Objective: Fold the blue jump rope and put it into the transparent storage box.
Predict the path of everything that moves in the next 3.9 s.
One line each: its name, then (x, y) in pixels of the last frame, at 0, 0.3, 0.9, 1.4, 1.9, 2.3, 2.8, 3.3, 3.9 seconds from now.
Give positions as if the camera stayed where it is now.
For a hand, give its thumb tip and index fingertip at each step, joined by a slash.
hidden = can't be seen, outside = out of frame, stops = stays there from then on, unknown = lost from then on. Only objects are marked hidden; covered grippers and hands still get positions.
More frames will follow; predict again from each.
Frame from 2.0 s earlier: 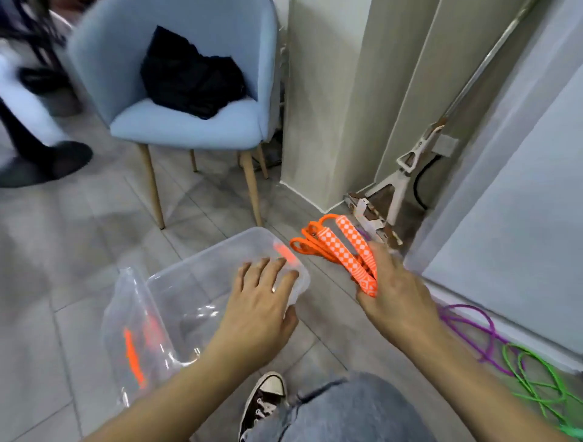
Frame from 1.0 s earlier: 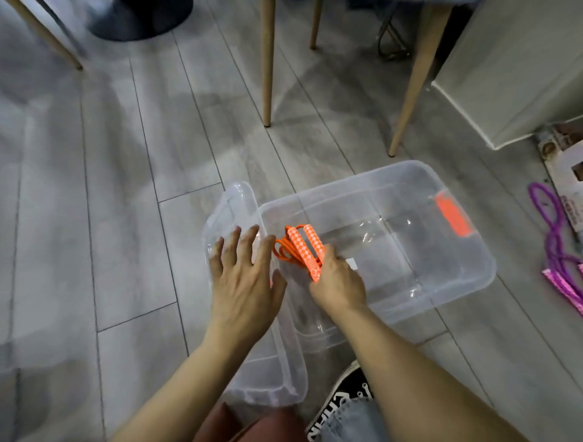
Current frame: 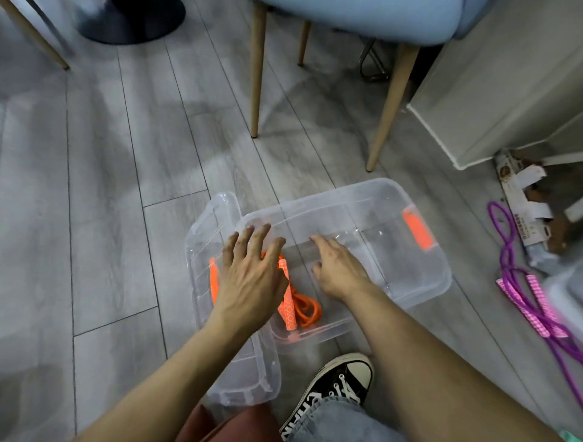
left hand: (279, 271)/(276, 243) (346, 251)/(340, 215) unknown
right hand: (317, 263)/(314, 234) (383, 226)/(388, 181) unknown

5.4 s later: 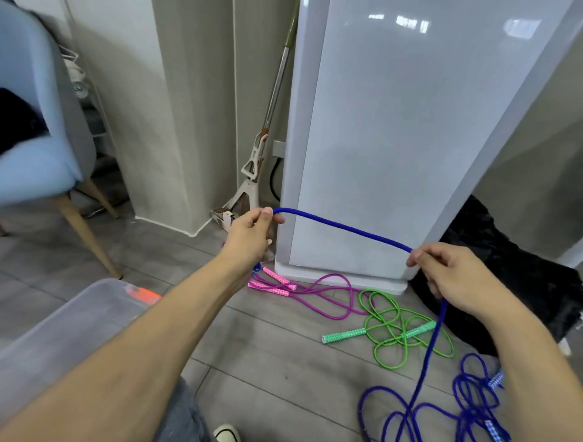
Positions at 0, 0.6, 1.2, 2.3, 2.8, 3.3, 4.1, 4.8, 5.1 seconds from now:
blue jump rope: (401, 278) (318, 264) (308, 253) (320, 267) (308, 237) (335, 259) (314, 263) (256, 234) (290, 245)
left hand: (265, 211)/(281, 224) (322, 240)/(330, 248) (252, 208)/(264, 208) (307, 242)/(314, 244) (274, 218)/(280, 220) (328, 247)/(333, 250) (302, 231)/(311, 236) (230, 206)/(240, 208) (286, 223)/(295, 228)
right hand: (415, 252)/(409, 266) (326, 245)/(317, 251) (382, 299)/(379, 318) (351, 260)/(353, 272) (391, 238)/(386, 252) (336, 248)/(334, 263) (334, 275)/(325, 286) (405, 302)/(416, 336) (357, 256)/(349, 272)

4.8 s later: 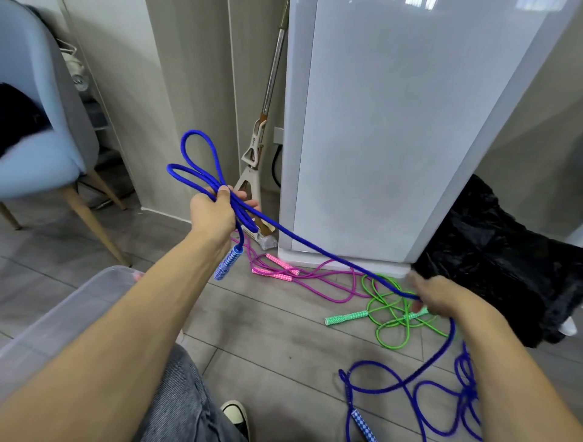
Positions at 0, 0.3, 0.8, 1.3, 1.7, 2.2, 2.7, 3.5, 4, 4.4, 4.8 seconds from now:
blue jump rope: (246, 214) (280, 224) (301, 232) (317, 232) (308, 232) (250, 214) (285, 228) (323, 235) (280, 212) (280, 211) (313, 226)
left hand: (223, 189)/(233, 191) (277, 203)/(287, 209) (301, 208)/(314, 217) (305, 213)/(328, 224) (306, 209)/(318, 221) (244, 192)/(252, 191) (285, 220)/(296, 229) (322, 231)/(333, 242) (277, 195)/(286, 208) (275, 200)/(286, 209) (313, 216)/(327, 226)
right hand: (399, 280)/(410, 313) (348, 234)/(342, 250) (295, 236)/(287, 252) (317, 231)/(305, 244) (307, 238)/(297, 252) (342, 257)/(343, 281) (359, 231)/(358, 249) (343, 232)/(342, 254) (361, 237)/(362, 259) (387, 209)/(376, 227) (322, 224)/(323, 248)

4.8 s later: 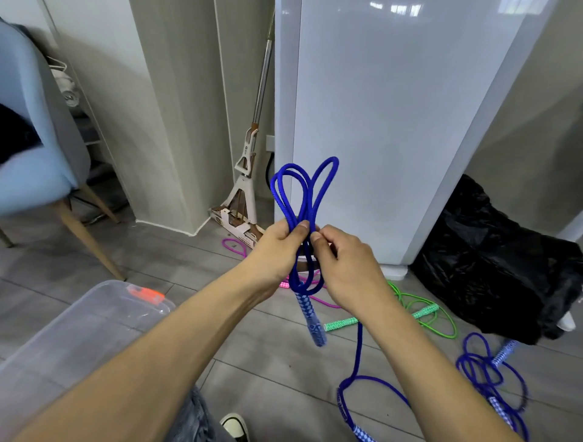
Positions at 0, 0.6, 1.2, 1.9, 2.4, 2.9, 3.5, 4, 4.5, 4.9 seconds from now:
blue jump rope: (304, 232) (294, 231) (263, 222) (304, 241) (217, 208) (302, 239) (259, 217) (257, 215) (321, 252) (332, 254)
left hand: (304, 223)/(319, 232) (295, 216)/(307, 224) (263, 208)/(272, 214) (311, 241)/(311, 261) (217, 199)/(228, 200) (307, 226)/(319, 233) (252, 205)/(266, 210) (253, 205)/(264, 214) (326, 247)/(339, 250) (339, 252)/(352, 257)
right hand: (313, 231)/(315, 254) (312, 244)/(307, 267) (346, 236)/(345, 253) (320, 241)/(316, 253) (365, 245)/(365, 264) (313, 235)/(310, 253) (314, 260)/(318, 282) (353, 230)/(347, 241) (375, 201)/(364, 203) (369, 205)/(361, 213)

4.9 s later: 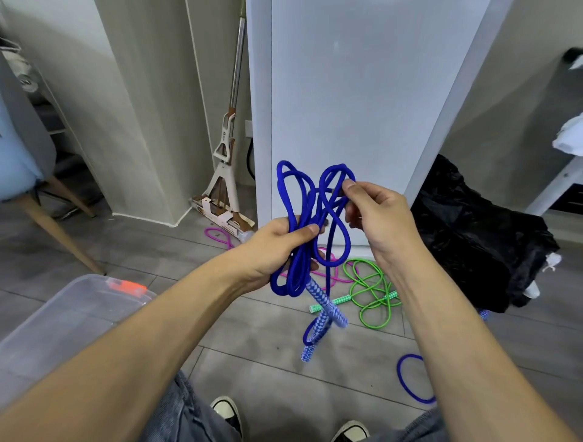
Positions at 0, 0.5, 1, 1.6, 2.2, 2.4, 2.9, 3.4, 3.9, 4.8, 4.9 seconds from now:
blue jump rope: (310, 232) (279, 210) (268, 194) (233, 187) (288, 220) (290, 224) (292, 224) (291, 228) (282, 227) (279, 219) (282, 220)
left hand: (317, 231)/(329, 234) (285, 202)/(296, 207) (271, 180)/(282, 180) (235, 169)/(244, 174) (282, 203)/(291, 210) (287, 210)/(296, 215) (294, 217)/(304, 226) (293, 217)/(301, 232) (281, 213)/(288, 222) (282, 205)/(286, 219) (286, 208)/(288, 223)
right hand: (344, 182)/(336, 190) (326, 284)/(315, 278) (257, 292)/(274, 284) (304, 288)/(309, 284) (321, 201)/(314, 211) (330, 201)/(326, 206) (324, 231)/(313, 205) (313, 235)/(317, 220) (324, 206)/(325, 205) (313, 239)/(318, 250) (305, 235)/(310, 246)

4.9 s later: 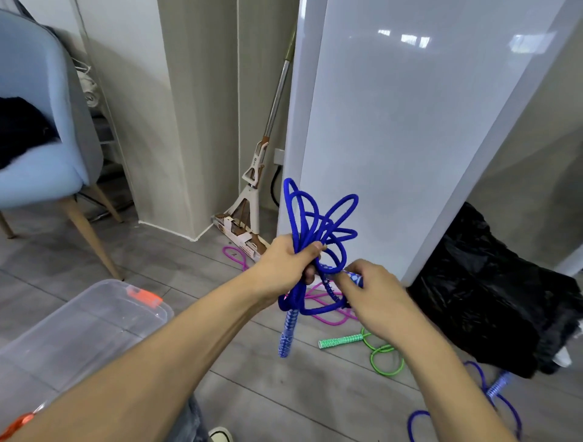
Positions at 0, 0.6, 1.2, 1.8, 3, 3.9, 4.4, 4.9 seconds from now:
blue jump rope: (312, 253) (301, 256) (294, 252) (310, 254) (308, 251) (284, 237) (274, 232) (319, 244)
left hand: (317, 243)/(317, 257) (299, 254)/(297, 256) (297, 247)/(298, 248) (316, 262)/(306, 263) (328, 230)/(325, 254) (297, 209)/(291, 224) (277, 221)/(284, 229) (327, 243)/(332, 251)
right hand: (333, 272)/(337, 283) (350, 242)/(352, 243) (412, 241)/(408, 245) (380, 229)/(377, 240) (326, 263)/(311, 281) (320, 278)/(318, 294) (382, 251)/(375, 262) (341, 254)/(340, 264)

